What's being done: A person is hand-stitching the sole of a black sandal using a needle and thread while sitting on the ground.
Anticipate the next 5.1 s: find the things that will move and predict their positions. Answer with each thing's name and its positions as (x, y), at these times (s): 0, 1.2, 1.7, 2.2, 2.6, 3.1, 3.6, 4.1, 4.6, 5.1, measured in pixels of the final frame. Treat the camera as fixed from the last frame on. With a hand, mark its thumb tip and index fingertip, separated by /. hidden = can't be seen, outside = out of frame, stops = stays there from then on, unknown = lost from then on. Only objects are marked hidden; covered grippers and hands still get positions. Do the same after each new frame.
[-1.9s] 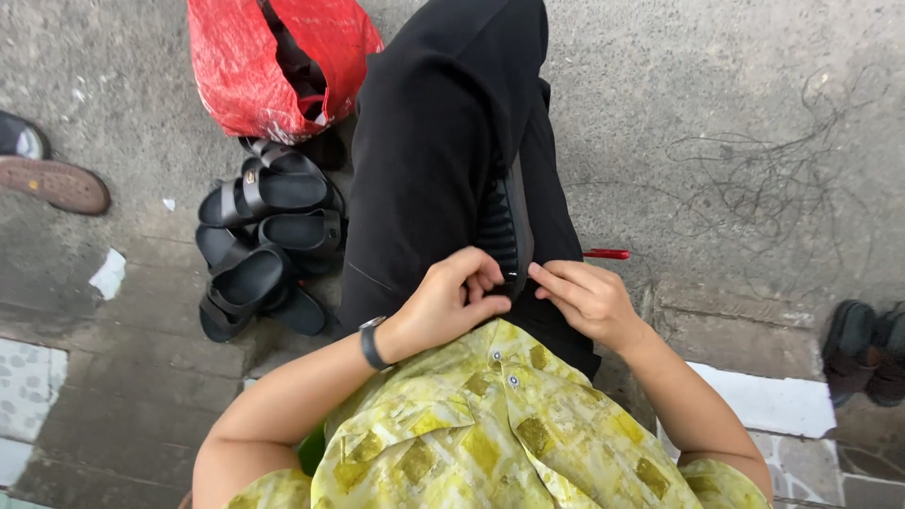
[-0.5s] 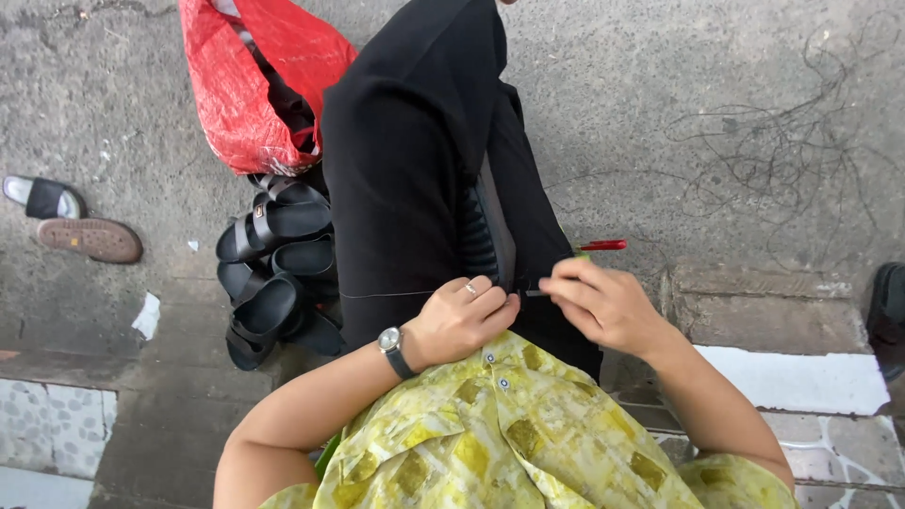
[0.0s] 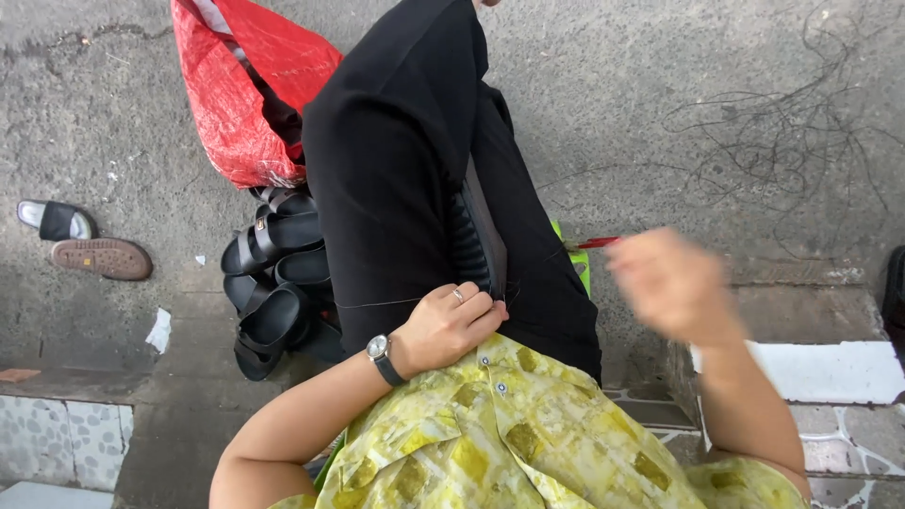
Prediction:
black sandal with ridged sole: (477, 233) (488, 226) (482, 226) (469, 222) (468, 225) (471, 221) (473, 230) (478, 221) (497, 219) (481, 225)
wooden-handled stitching awl: hidden (547, 285) (536, 261) (527, 264) (528, 264) (500, 272) (508, 269) (535, 272) (658, 181) (535, 279)
thin black sewing thread: (389, 303) hidden hidden (389, 270) (389, 272) (378, 265) (390, 282) (403, 300) (462, 298) (511, 295)
left hand: (504, 305)/(488, 317) (458, 206)/(493, 227) (467, 229)/(460, 202) (490, 292)/(462, 239) (491, 293)/(464, 238) (489, 289)/(459, 258) (475, 295)/(470, 267) (510, 287)/(504, 297) (523, 313)/(513, 286) (499, 305)/(465, 289)
right hand: (632, 255)/(622, 246) (524, 286)/(516, 281) (543, 263)/(507, 256) (527, 271)/(491, 259) (527, 272)/(490, 260) (502, 275)/(494, 267) (511, 279)/(497, 259) (546, 281)/(528, 270) (666, 208)/(661, 200) (542, 281)/(541, 272)

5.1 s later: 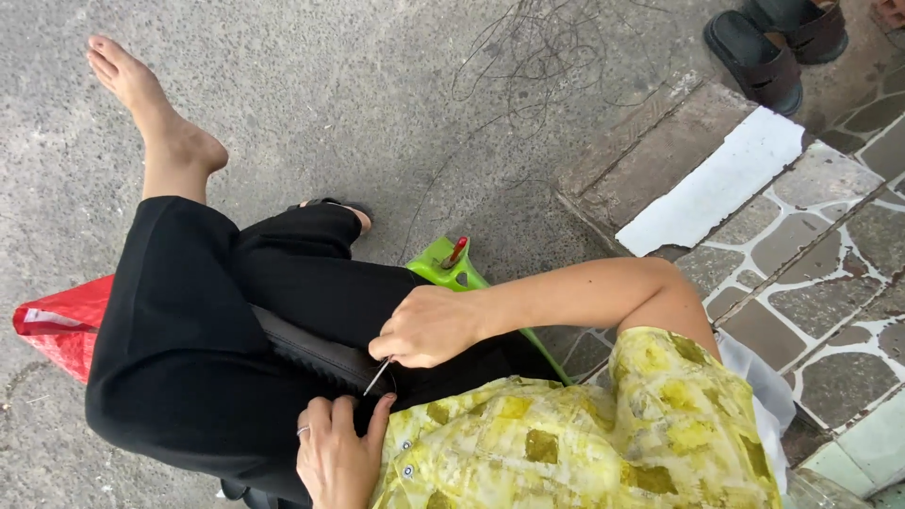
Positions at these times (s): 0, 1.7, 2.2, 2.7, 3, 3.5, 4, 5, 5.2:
black sandal with ridged sole: (320, 353) (275, 381) (267, 380) (318, 381) (306, 380) (263, 404) (265, 397) (293, 361) (259, 398)
wooden-handled stitching awl: (387, 362) (327, 391) (331, 420) (380, 425) (377, 414) (372, 423) (356, 443) (379, 396) (379, 400)
thin black sewing thread: (392, 382) hidden (293, 485) (293, 485) (293, 485) (293, 485) (293, 485) (298, 485) outside
right hand: (396, 357)/(388, 352) (311, 430)/(275, 364) (309, 444)/(285, 377) (367, 442)/(329, 378) (363, 432)/(320, 380) (378, 426)/(349, 421) (370, 447)/(326, 455) (390, 414)/(376, 396) (376, 424)/(361, 412)

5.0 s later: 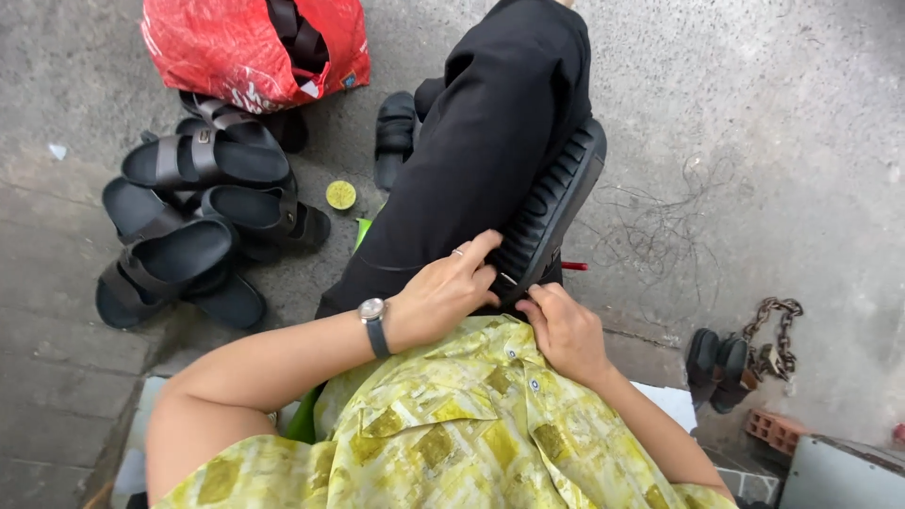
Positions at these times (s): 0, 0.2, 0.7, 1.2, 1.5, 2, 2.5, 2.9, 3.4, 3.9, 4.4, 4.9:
black sandal with ridged sole: (552, 212) (553, 208) (559, 206) (551, 210) (546, 215) (551, 213) (561, 211) (560, 210) (570, 207) (565, 205) (596, 201) (558, 208)
wooden-handled stitching awl: (532, 291) (536, 294) (549, 300) (531, 290) (532, 292) (534, 291) (540, 294) (558, 299) (558, 301) (565, 312) (571, 322) (573, 295)
thin black sewing thread: (389, 267) (392, 267) (392, 267) (398, 265) (455, 289) hidden hidden hidden (422, 269) hidden hidden hidden
left hand: (500, 306)/(498, 265) (506, 319)/(507, 320) (510, 307)/(537, 239) (500, 305)/(484, 290) (434, 231)/(423, 230) (377, 207)/(360, 211) (511, 315)/(506, 314) (514, 299)/(515, 277) (540, 312)/(527, 315) (524, 303)/(538, 278) (546, 252)/(557, 276) (521, 252)/(493, 250)
right hand: (520, 308)/(531, 289) (522, 304)/(531, 287) (545, 314)/(534, 292) (522, 308)/(529, 288) (520, 306)/(528, 288) (522, 306)/(532, 285) (529, 305)/(537, 284) (555, 310)/(542, 287) (558, 311)/(552, 294) (731, 301)/(717, 295) (550, 320)/(543, 311) (563, 303)/(549, 278)

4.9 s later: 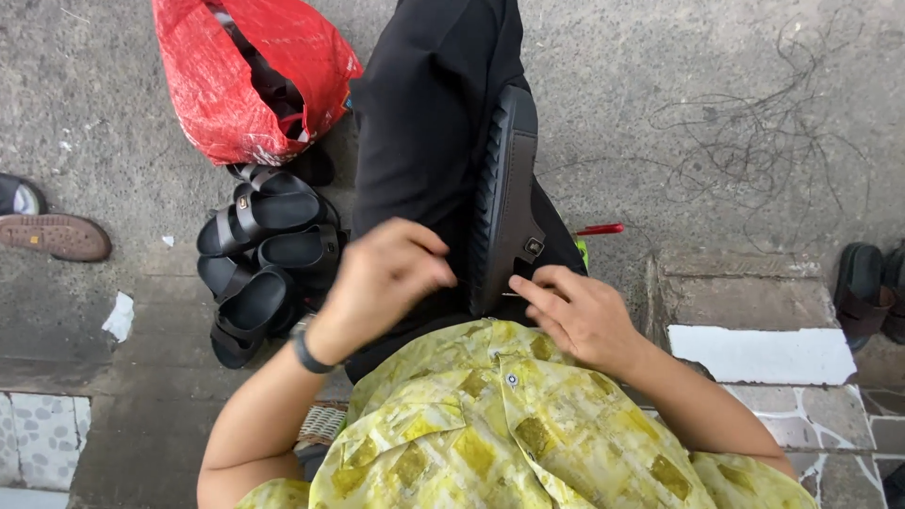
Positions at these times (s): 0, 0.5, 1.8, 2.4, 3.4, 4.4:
thin black sewing thread: hidden hidden hidden (374, 288) (518, 302) hidden
left hand: (452, 272)/(425, 276) (489, 298)/(483, 254) (493, 299)/(487, 270) (486, 331)/(477, 325) (481, 314)/(470, 266) (382, 224)/(375, 215)
right hand: (534, 306)/(511, 282) (544, 300)/(507, 278) (556, 307)/(524, 285) (534, 302)/(521, 288) (695, 237)/(688, 206) (539, 300)/(504, 279)

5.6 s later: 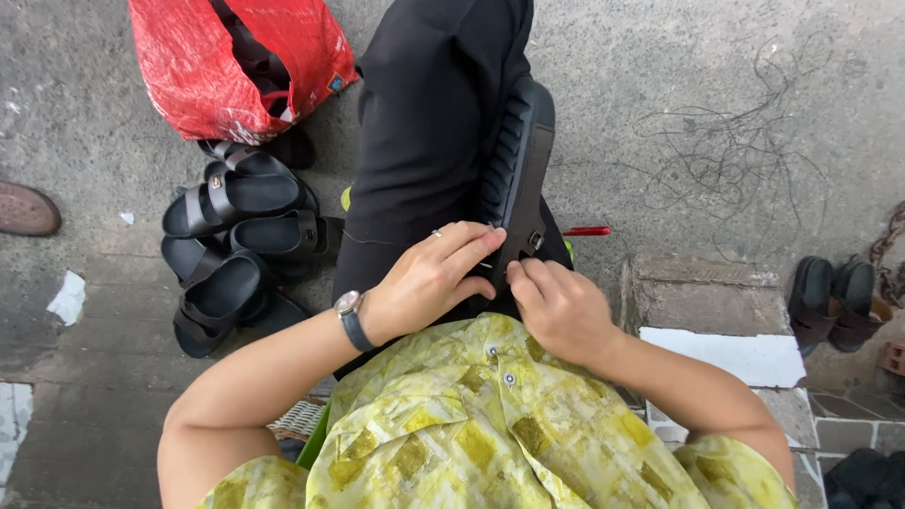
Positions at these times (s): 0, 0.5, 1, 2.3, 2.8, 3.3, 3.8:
black sandal with ridged sole: (519, 181) (511, 191) (501, 189) (512, 193) stops
wooden-handled stitching awl: (512, 276) (515, 285) (588, 298) hidden (564, 310) (542, 280) (545, 277)
thin black sewing thread: hidden (360, 280) (382, 277) (359, 271) (394, 264) (434, 257) (374, 251)
left hand: (498, 291)/(496, 238) (469, 286)/(481, 282) (496, 297)/(515, 277) (486, 311)/(462, 252) (473, 288)/(479, 277) (410, 215)/(398, 210) (484, 290)/(490, 229)
right hand: (525, 288)/(509, 268) (510, 292)/(510, 272) (583, 313)/(547, 292) (583, 292)/(577, 246) (533, 303)/(520, 302) (547, 288)/(513, 264) (546, 287)/(508, 265)

